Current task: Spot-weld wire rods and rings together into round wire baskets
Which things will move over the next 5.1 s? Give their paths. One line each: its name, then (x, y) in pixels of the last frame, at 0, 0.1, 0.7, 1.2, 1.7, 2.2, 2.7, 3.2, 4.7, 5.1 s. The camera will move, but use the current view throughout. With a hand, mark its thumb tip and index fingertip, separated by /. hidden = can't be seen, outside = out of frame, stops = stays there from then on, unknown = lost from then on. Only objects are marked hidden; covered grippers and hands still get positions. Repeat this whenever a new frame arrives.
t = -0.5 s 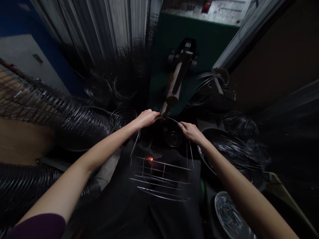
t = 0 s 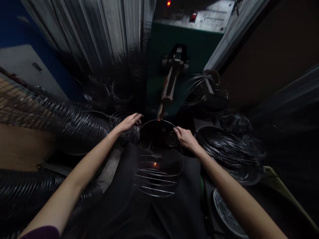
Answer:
round wire basket with arched handle: (158, 165) (157, 168) (154, 156) (152, 144) (154, 138) (148, 129) (147, 126) (146, 126) (145, 136) (148, 144)
left hand: (141, 119)/(142, 121) (127, 132)/(131, 134) (129, 151)/(130, 153) (129, 137)/(135, 145) (136, 129)/(137, 129) (131, 123)/(131, 123) (132, 121)/(132, 121) (132, 119)/(132, 121) (141, 147)/(137, 139) (130, 133)/(135, 139)
right hand: (175, 129)/(175, 135) (178, 131)/(177, 136) (198, 146)/(195, 140) (238, 202)/(239, 200) (211, 169)/(211, 168) (166, 126)/(167, 129) (163, 122)/(166, 125) (162, 120)/(165, 123) (150, 130)/(151, 130) (157, 162)/(155, 159)

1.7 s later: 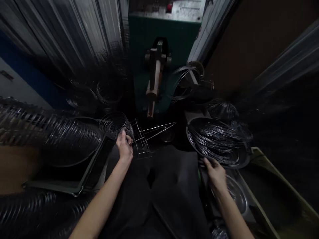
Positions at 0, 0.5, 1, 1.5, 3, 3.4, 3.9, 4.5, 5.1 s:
round wire basket with arched handle: (146, 137) (139, 129) (137, 125) (136, 126) (136, 136) (141, 144) (140, 147) (139, 142) (136, 133)
left hand: (126, 130)/(127, 130) (120, 125)/(121, 124) (121, 123)/(121, 123) (121, 121)/(122, 123) (133, 148)/(129, 141) (121, 136)/(128, 140) (128, 145)/(133, 151) (121, 142)/(123, 144) (118, 132)/(122, 130)
right hand: (205, 160)/(205, 159) (156, 123)/(158, 126) (152, 120)/(156, 122) (151, 118)/(155, 121) (140, 129)/(142, 129) (151, 161)/(150, 159) (218, 193)/(219, 195) (181, 151)/(181, 153) (154, 123)/(158, 124)

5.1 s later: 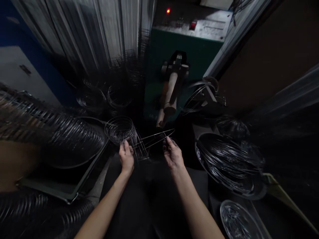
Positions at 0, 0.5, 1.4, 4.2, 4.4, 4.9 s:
left hand: (126, 142)/(129, 139) (127, 138)/(130, 136) (127, 133)/(130, 133) unknown
right hand: (166, 136)/(169, 138) (163, 133)/(167, 136) (170, 135)/(170, 138) (224, 167)/(225, 165) (224, 164)/(223, 163) (232, 170)/(231, 166)

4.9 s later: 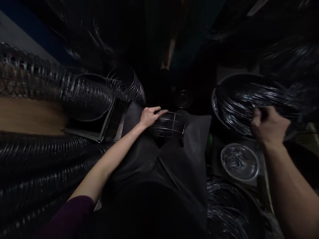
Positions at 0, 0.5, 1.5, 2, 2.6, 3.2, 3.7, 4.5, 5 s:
round wire basket frame: (168, 124) (163, 126) (168, 127) (167, 98) (166, 85) (166, 83) (166, 82) (162, 85) (162, 85)
curved wire rod: (254, 108) (228, 103) (168, 94) (171, 63) (169, 62) (169, 64) (168, 67) hidden hidden
left hand: (167, 111)/(158, 117) (153, 113)/(153, 117) (162, 131)/(159, 104) (157, 101)/(149, 76) (156, 87)/(146, 59) (156, 83)/(147, 53) (156, 80)/(146, 49) unknown
right hand: (253, 113)/(255, 109) (291, 70)/(312, 92) (163, 98)/(167, 99) (163, 69)/(170, 70) (162, 51)/(170, 51) (161, 51)/(166, 51) (161, 52)/(166, 51) (217, 58)/(215, 58) (263, 115)/(263, 111)

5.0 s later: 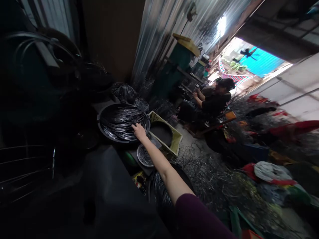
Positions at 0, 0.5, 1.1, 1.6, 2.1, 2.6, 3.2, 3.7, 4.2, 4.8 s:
round wire basket frame: (25, 169) (25, 169) (25, 169) (25, 169) (18, 177) (12, 179) (6, 179) (9, 177) (31, 191) (69, 225)
curved wire rod: hidden hidden (126, 128) (65, 167) (26, 137) outside outside outside (19, 157) (53, 158)
right hand: (133, 130)/(131, 128) (132, 129)/(130, 128) (122, 131)/(125, 135) (80, 201)/(81, 197) (9, 145)/(25, 146) outside outside outside outside/(7, 135) (18, 158)/(21, 160)

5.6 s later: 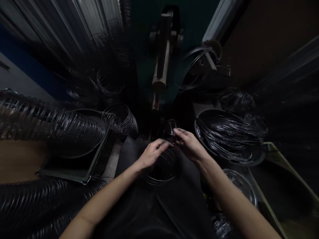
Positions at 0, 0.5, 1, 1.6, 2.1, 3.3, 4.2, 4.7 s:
round wire basket frame: (160, 164) (156, 165) (158, 165) (164, 150) (160, 135) (156, 120) stops
curved wire rod: (174, 129) (168, 137) (172, 137) (172, 117) (169, 100) hidden hidden hidden
left hand: (171, 145)/(173, 146) (159, 136)/(161, 140) (147, 175)/(156, 167) (153, 154)/(159, 136) (155, 138)/(156, 121) (149, 120)/(151, 109) (146, 121)/(148, 110) (144, 119)/(145, 109)
right hand: (171, 131)/(173, 137) (159, 165)/(157, 165) (160, 160)/(160, 160) (163, 126)/(164, 124) (161, 112)/(164, 111) (155, 98)/(161, 100) (159, 95)/(163, 98) (156, 98)/(162, 99)

